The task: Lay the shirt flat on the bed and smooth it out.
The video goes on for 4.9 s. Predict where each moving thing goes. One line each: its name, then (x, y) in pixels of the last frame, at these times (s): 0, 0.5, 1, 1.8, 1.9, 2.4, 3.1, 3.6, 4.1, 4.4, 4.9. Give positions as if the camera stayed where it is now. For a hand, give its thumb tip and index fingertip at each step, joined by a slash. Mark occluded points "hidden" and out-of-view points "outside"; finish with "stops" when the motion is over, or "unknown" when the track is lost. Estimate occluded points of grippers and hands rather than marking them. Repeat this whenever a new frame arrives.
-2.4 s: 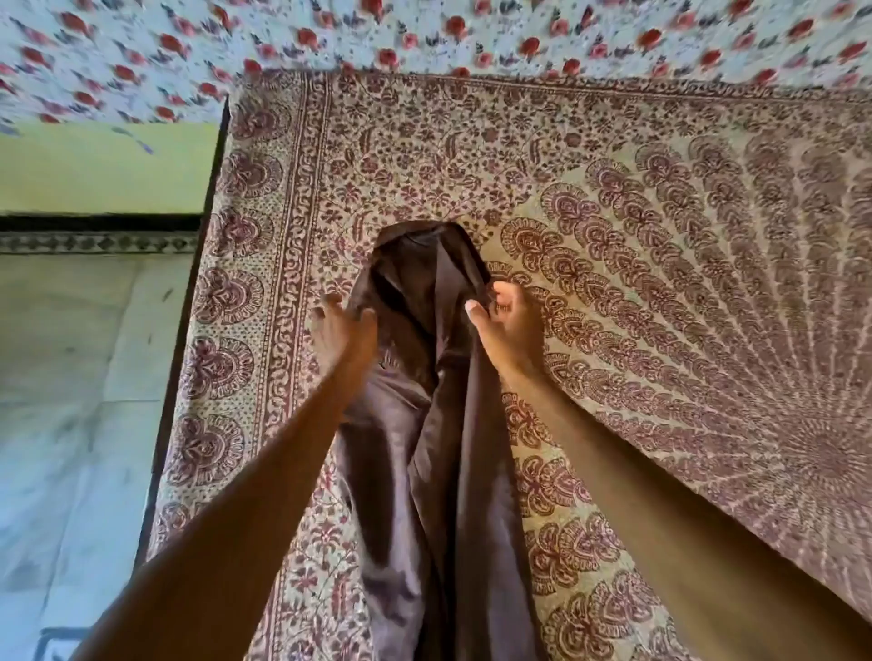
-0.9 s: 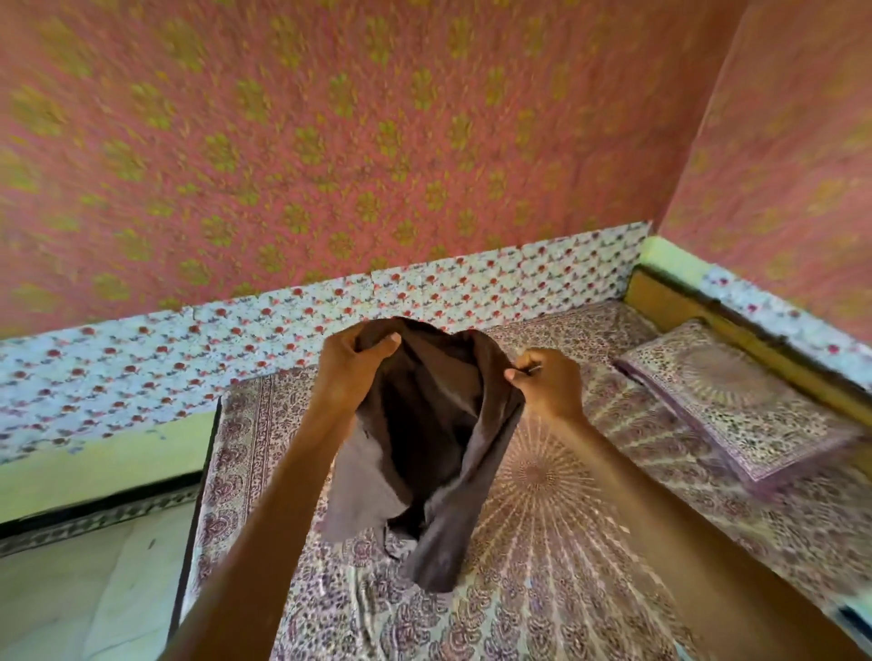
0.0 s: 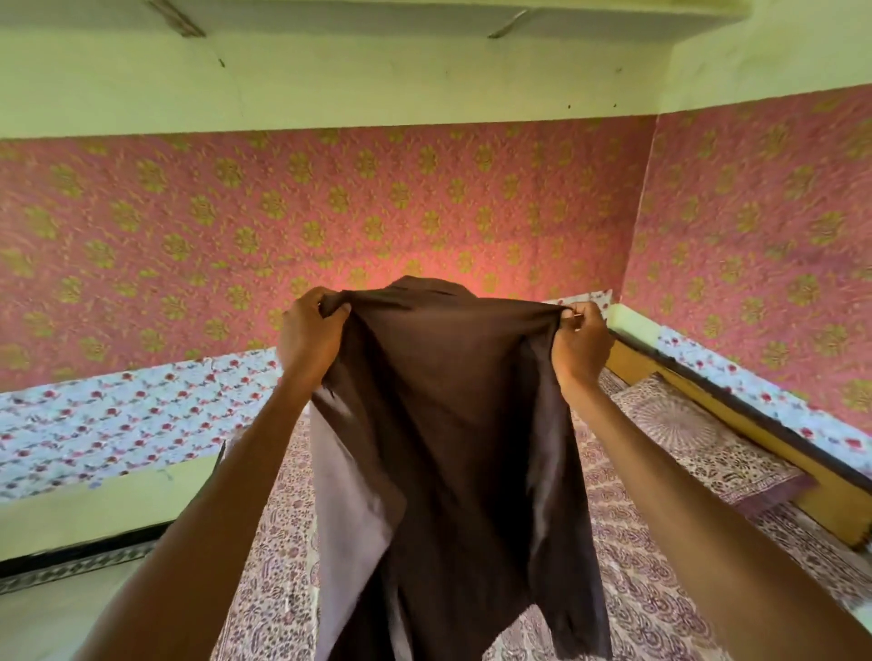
dark brown long-sleeved shirt: (456, 470) (466, 561) (468, 608) (456, 529) (457, 531) (457, 523) (452, 506) (440, 495) (443, 513) (445, 519) (453, 520)
left hand: (346, 301)/(343, 303) (349, 455)/(341, 467) (356, 489)/(347, 504) (389, 467)/(391, 469) (394, 466)/(395, 469) (404, 463)/(400, 466) (400, 449)/(397, 459) (398, 439)/(394, 447) (366, 466)/(362, 454) (431, 469)/(426, 461) (479, 476)/(470, 457)
right hand: (573, 313)/(569, 317) (579, 421)/(569, 403) (559, 480)/(555, 483) (506, 449)/(509, 449) (508, 457)/(508, 454) (494, 453)/(497, 453) (449, 454)/(451, 451) (421, 465)/(435, 455) (420, 466)/(434, 456) (451, 451)/(452, 449) (498, 457)/(502, 461)

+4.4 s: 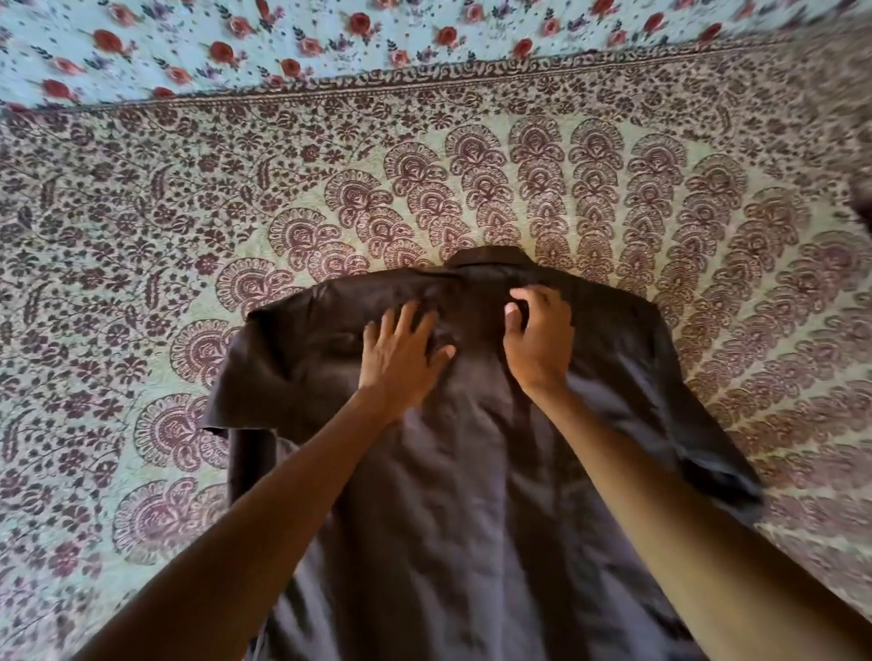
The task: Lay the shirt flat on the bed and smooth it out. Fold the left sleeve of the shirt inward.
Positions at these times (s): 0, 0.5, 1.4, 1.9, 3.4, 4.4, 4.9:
dark brown long-sleeved shirt: (477, 511) (492, 492) (499, 492) (503, 490) (501, 535) (500, 538) (481, 549)
left hand: (448, 348)/(435, 314) (577, 378)/(555, 310) (587, 361)/(550, 287) (581, 363)/(547, 288) outside outside outside
right hand: (511, 306)/(514, 293) (645, 339)/(651, 350) (701, 352)/(708, 368) (774, 303)/(791, 344) outside outside outside

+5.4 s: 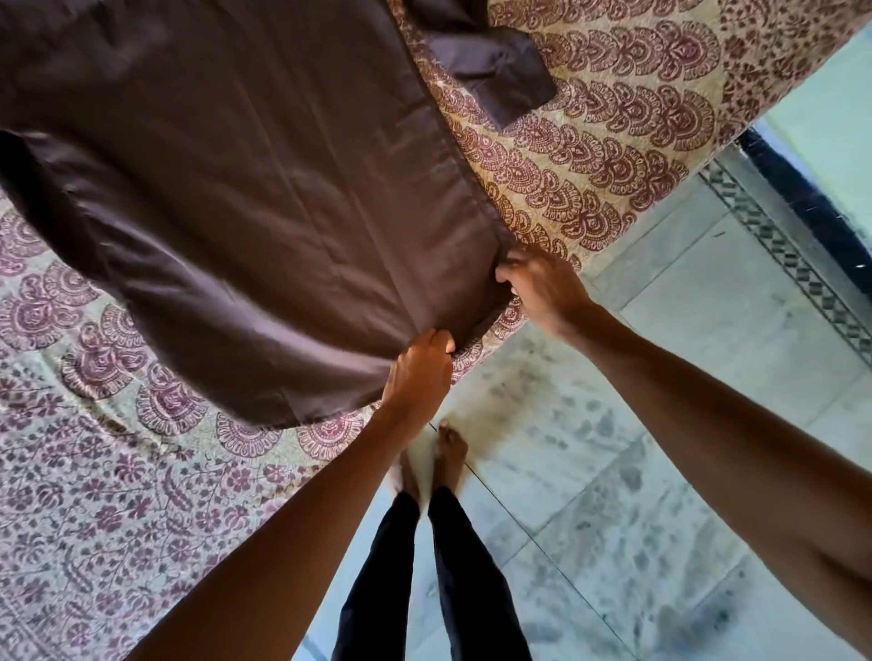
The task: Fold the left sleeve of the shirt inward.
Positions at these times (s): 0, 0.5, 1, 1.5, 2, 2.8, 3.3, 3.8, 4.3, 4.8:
dark brown long-sleeved shirt: (252, 157) (266, 159) (267, 160) (272, 159) (264, 157) (237, 178) (215, 158) (225, 160) (220, 185) (230, 188)
left hand: (442, 357)/(450, 349) (448, 358)/(471, 318) (448, 359)/(470, 323) (450, 358)/(466, 322) (459, 371)/(482, 336) (192, 366)/(212, 370) (219, 322)/(217, 328) (264, 333)/(257, 348) (209, 437)/(199, 449) (189, 438)/(196, 451)
right hand: (527, 284)/(502, 279) (527, 280)/(513, 279) (535, 290)/(520, 286) (517, 287)/(506, 280) (544, 298)/(537, 289) (279, 443)/(276, 401) (293, 398)/(298, 402) (308, 425)/(287, 417) (324, 442)/(292, 412) (353, 429)/(335, 415)

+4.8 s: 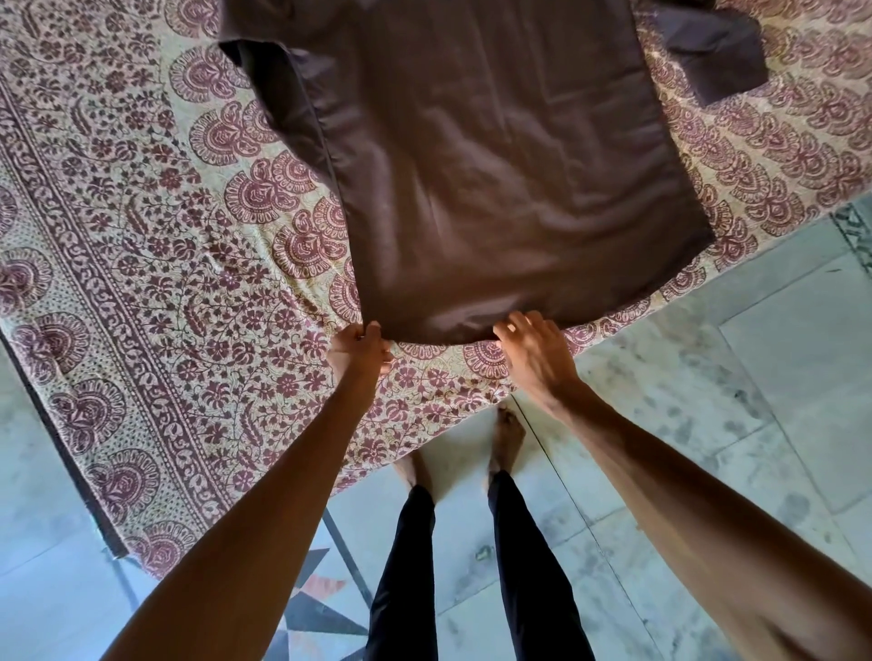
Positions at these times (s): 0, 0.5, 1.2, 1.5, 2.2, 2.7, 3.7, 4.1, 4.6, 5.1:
dark brown long-sleeved shirt: (490, 102) (494, 109) (492, 101) (496, 94) (485, 77) (437, 25) (437, 3) (453, 32) (448, 19) outside
left hand: (374, 327)/(382, 339) (423, 339)/(423, 348) (451, 350)/(455, 358) (435, 324)/(431, 339) (310, 175)/(315, 178) (188, 107)/(180, 118) (232, 64)/(212, 11) outside outside (203, 82)/(216, 87)
right hand: (520, 351)/(507, 335) (513, 338)/(507, 336) (505, 342)/(522, 315) (506, 352)/(504, 338) (401, 173)/(400, 179) (342, 145)/(346, 147) outside/(307, 3) outside outside (274, 6)/outside

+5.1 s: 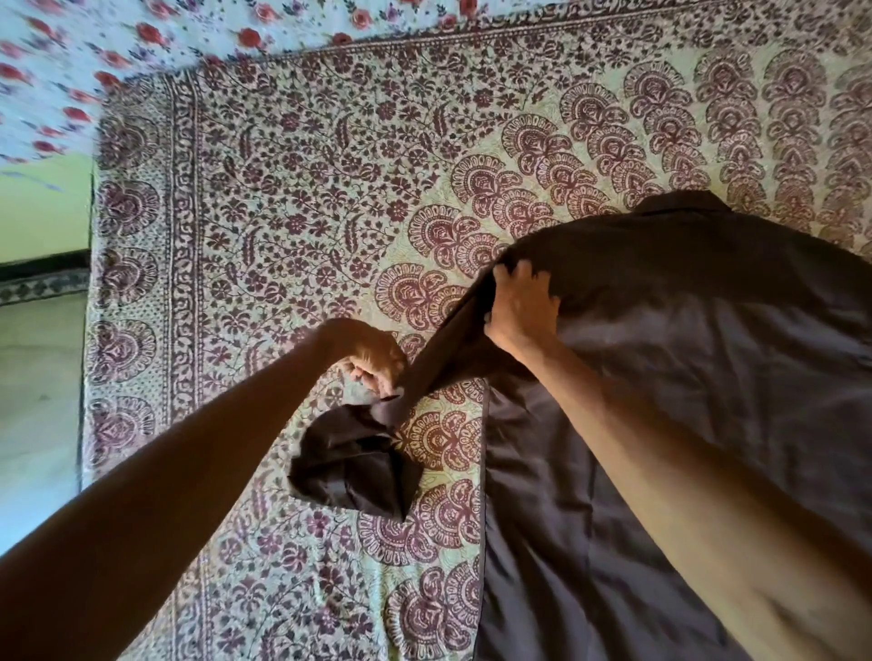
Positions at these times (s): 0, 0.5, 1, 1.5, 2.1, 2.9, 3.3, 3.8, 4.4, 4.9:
dark brown long-sleeved shirt: (688, 457) (697, 483) (696, 481) (684, 508) (638, 484) (607, 431) (581, 414) (663, 451) stops
left hand: (388, 393)/(397, 389) (365, 367)/(352, 374) (362, 433)/(371, 405) (302, 414)/(319, 412) (150, 411)/(162, 391) (116, 420)/(133, 409) (182, 397)/(131, 367) (158, 381)/(139, 349) (410, 384)/(413, 342) (455, 310)/(442, 274)
right hand: (488, 321)/(502, 276) (467, 345)/(500, 291) (478, 354)/(492, 293) (468, 379)/(458, 318) (371, 356)/(362, 356) (360, 296)/(355, 286) (309, 347)/(315, 325) (262, 366)/(278, 322) (481, 350)/(491, 317) (486, 301)/(502, 267)

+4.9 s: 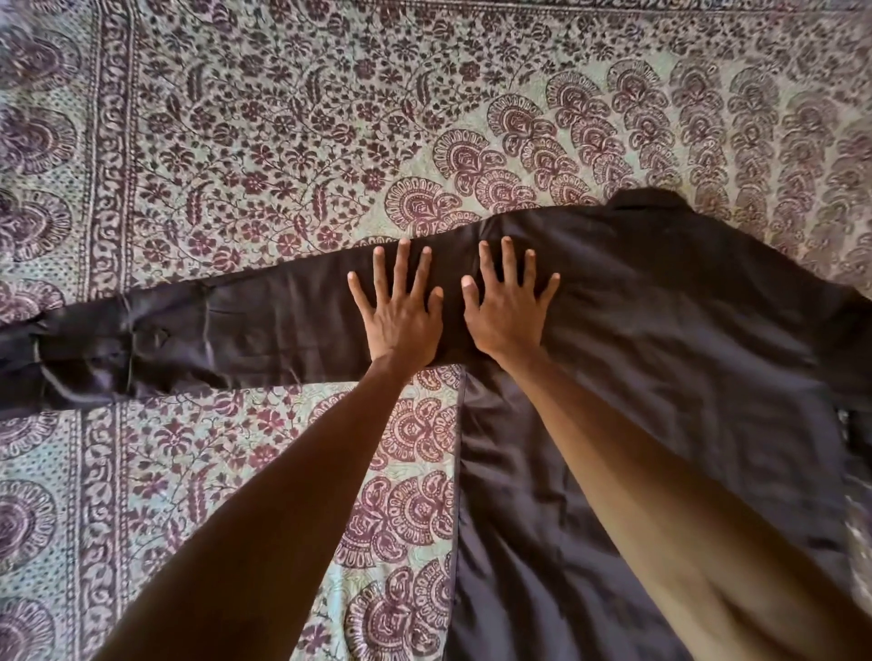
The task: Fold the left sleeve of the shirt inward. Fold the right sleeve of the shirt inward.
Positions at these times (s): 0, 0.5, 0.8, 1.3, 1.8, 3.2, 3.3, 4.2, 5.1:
dark brown long-sleeved shirt: (654, 436) (654, 436) (654, 436) (654, 436) (654, 436) (715, 544) (711, 546) (703, 558) (721, 509)
left hand: (435, 291)/(423, 251) (420, 252)/(409, 232) (401, 246)/(401, 212) (298, 294)/(259, 263) (112, 337)/(87, 300) (480, 553)/(456, 558) (486, 566)/(457, 570) outside (853, 460)/(848, 419)
right hand: (468, 284)/(485, 250) (485, 253)/(491, 217) (476, 248)/(492, 215) (440, 282)/(457, 246) (292, 319)/(300, 274) (549, 559)/(561, 496) (548, 563)/(560, 502) (580, 658)/(587, 596) outside

